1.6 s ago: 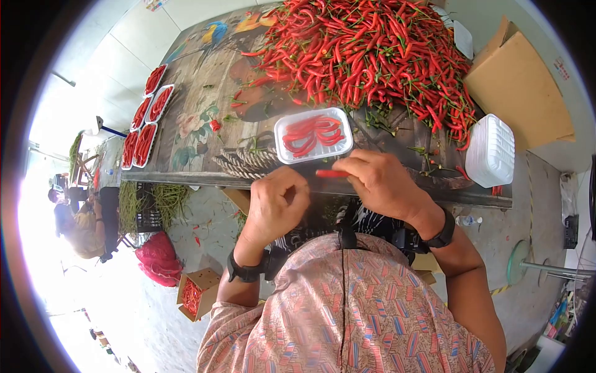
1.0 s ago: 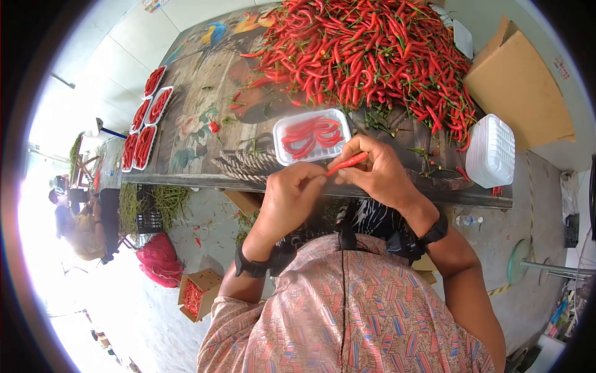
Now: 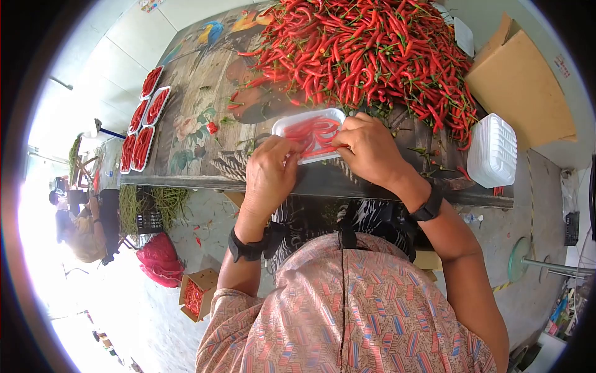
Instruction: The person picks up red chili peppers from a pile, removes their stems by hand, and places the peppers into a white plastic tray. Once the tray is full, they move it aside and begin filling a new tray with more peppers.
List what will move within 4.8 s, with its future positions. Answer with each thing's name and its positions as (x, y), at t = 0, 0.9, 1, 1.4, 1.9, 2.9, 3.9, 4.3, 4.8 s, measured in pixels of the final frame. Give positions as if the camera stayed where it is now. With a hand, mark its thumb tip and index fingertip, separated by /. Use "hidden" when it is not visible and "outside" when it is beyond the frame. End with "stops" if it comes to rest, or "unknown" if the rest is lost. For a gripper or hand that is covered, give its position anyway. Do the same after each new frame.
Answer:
red chili pepper: hidden hidden hidden hidden (390, 116) (329, 192) (303, 151) (312, 139) (310, 141)
left hand: (293, 155)/(294, 148) (297, 155)/(297, 150) (294, 156)/(294, 151) (300, 159)/(297, 158) (317, 158)/(316, 152) (292, 192)/(287, 197) (291, 160)/(294, 151) (292, 150)/(295, 144) (296, 153)/(297, 144)
right hand: (340, 148)/(337, 146) (348, 138)/(347, 138) (361, 122)/(357, 119) (384, 92)/(371, 82) (390, 122)/(392, 116) (326, 200)/(333, 195) (314, 153)/(306, 144) (333, 147)/(326, 136) (328, 153)/(323, 148)

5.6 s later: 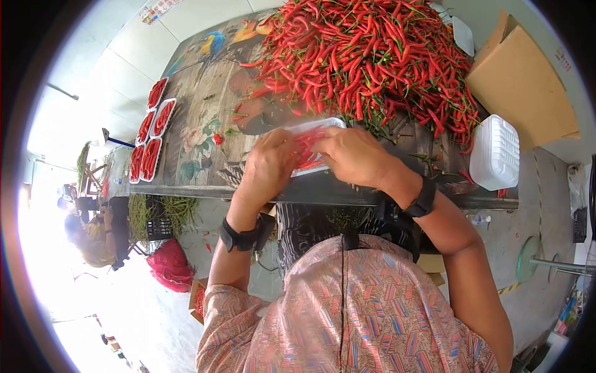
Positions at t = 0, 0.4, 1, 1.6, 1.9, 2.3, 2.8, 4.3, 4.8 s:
red chili pepper: hidden hidden (356, 106) (286, 178) (225, 218) (324, 177) (514, 180) hidden hidden
left hand: (296, 156)/(298, 147) (297, 156)/(301, 148) (301, 168)/(300, 159) (280, 177)/(283, 177) (224, 213)/(229, 212) (319, 191)/(319, 186) (354, 177)/(350, 178) (345, 194)/(343, 190) (345, 192)/(343, 190)
right hand: (327, 157)/(319, 152) (327, 158)/(314, 150) (357, 111)/(359, 103) (299, 178)/(289, 164) (301, 181)/(295, 172) (331, 191)/(324, 175) (523, 167)/(520, 168) (419, 129)/(432, 111) (420, 130)/(417, 124)

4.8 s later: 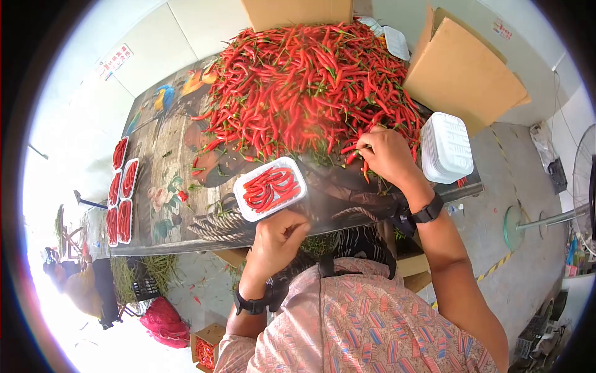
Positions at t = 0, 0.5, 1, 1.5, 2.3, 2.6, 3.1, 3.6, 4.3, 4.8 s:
red chili pepper: hidden hidden (347, 158) (306, 199) (309, 179) (284, 170) (272, 172) (267, 172) (267, 173) hidden
left hand: (305, 225)/(303, 223) (304, 219)/(303, 218) (313, 216)/(312, 213) (301, 208)/(296, 201) (301, 239)/(300, 238) (276, 219)/(273, 222) (264, 218)/(261, 220) (250, 204)/(244, 198) (254, 206)/(246, 189) (266, 210)/(260, 196)
right hand: (365, 149)/(361, 144) (365, 152)/(362, 151) (344, 160)/(349, 152) (308, 202)/(310, 196) (312, 183)/(310, 178) (292, 163)/(292, 160) (284, 166)/(285, 162) (287, 164)/(289, 160) (296, 153)/(296, 153) (331, 139)/(336, 131)

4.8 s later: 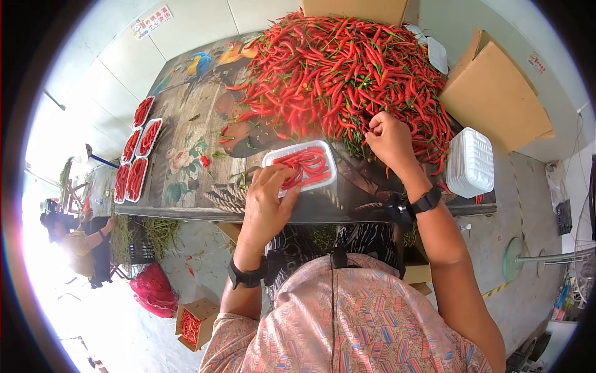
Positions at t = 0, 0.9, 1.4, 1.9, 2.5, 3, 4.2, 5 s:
red chili pepper: (374, 131) (331, 181) (322, 191) (331, 193) (308, 205) (300, 184) (297, 184) (312, 180)
left hand: (294, 189)/(292, 173) (319, 186)/(319, 173) (312, 194)/(312, 191) (309, 213)/(304, 205) (297, 205)/(295, 207) (284, 192)/(282, 185) (281, 189)/(283, 180) (289, 188)/(289, 183)
right hand: (367, 132)/(373, 126) (339, 184)/(340, 181) (330, 195)/(335, 195) (334, 196)/(336, 194) (315, 207)/(317, 202) (315, 196)/(316, 187) (314, 182)/(311, 182) (361, 150)/(365, 148)

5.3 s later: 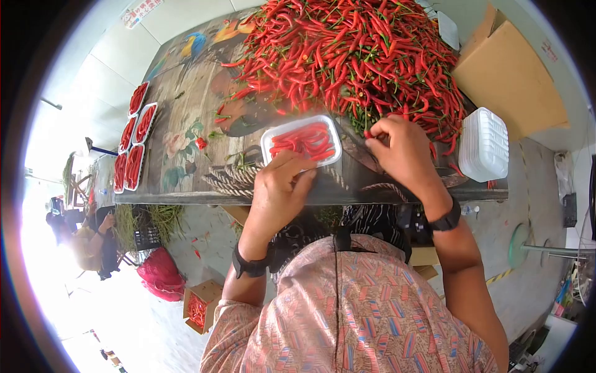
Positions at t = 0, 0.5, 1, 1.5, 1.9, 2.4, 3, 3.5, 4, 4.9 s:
red chili pepper: (371, 134) (323, 172) (326, 184) (315, 181) (320, 177) (304, 145) (301, 148) hidden hidden hidden
red chili pepper: hidden hidden hidden hidden hidden hidden hidden (360, 100) (369, 97) (283, 165)
left hand: (309, 174)/(312, 166) (325, 181)/(319, 174) (327, 190)/(322, 182) (313, 189)/(309, 184) (317, 185)/(314, 175) (289, 167)/(286, 155) (293, 168)/(291, 161) (291, 173)/(289, 169) (296, 178)/(295, 174) (295, 170)/(291, 164)
right hand: (370, 141)/(374, 136) (333, 175)/(333, 169) (334, 181)/(334, 177) (343, 214)/(344, 202) (332, 181)/(331, 174) (331, 140)/(331, 138) (323, 142)/(323, 140) (365, 106)/(361, 104) (379, 104)/(378, 100) (318, 190)/(319, 179)

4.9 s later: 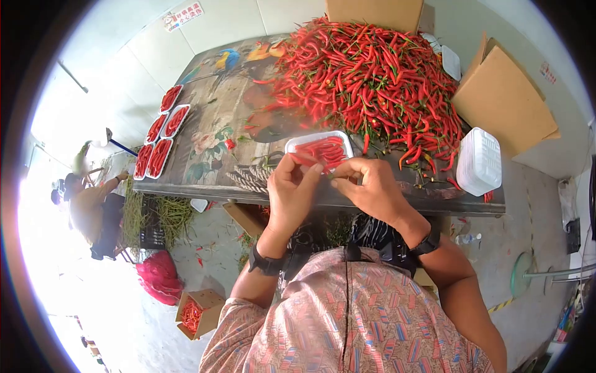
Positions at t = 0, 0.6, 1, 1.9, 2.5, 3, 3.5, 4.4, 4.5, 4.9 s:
red chili pepper: (306, 161) (302, 172) (300, 169) (291, 162) (303, 161) (311, 161) (309, 162) (316, 164) stops
left hand: (316, 167)/(313, 162) (305, 167)/(307, 170) (310, 168)/(301, 166) (295, 168)/(295, 159) (299, 166)/(302, 154) (308, 166)/(311, 156) (304, 168)/(307, 156) (299, 166)/(302, 157) (299, 167)/(302, 158) (301, 172)/(304, 163)
right hand: (334, 184)/(334, 176) (332, 185)/(333, 183) (324, 176)/(326, 172) (336, 219)/(340, 216) (360, 155)/(356, 148) (358, 163)/(359, 156) (361, 162)/(362, 159) (341, 165)/(344, 164) (342, 165)/(344, 164) (341, 164)/(337, 161)

